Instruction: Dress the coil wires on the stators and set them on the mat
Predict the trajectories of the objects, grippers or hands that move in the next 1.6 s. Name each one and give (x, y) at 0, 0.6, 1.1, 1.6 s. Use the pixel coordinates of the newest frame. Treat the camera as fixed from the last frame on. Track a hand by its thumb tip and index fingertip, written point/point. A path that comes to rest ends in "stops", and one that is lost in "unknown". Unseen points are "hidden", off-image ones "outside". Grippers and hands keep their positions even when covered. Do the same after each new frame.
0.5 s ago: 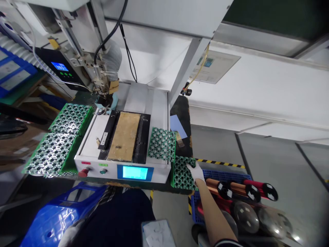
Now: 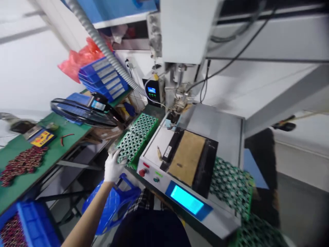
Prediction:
green circuit board panel: (225, 206) (179, 153) (191, 149) (192, 150)
left hand: (125, 157)/(120, 151) (122, 140)/(116, 137) (185, 160)/(179, 143) (187, 159)/(181, 144)

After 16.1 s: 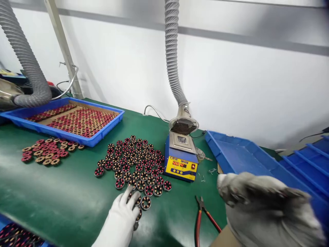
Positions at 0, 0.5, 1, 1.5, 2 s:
black round stator with copper coils: hidden (194, 156) (181, 157) (181, 155) (187, 163)
left hand: (134, 215)/(140, 211) (183, 159)/(197, 152) (169, 161)/(186, 153) (173, 160)/(183, 149) (183, 166)/(191, 159)

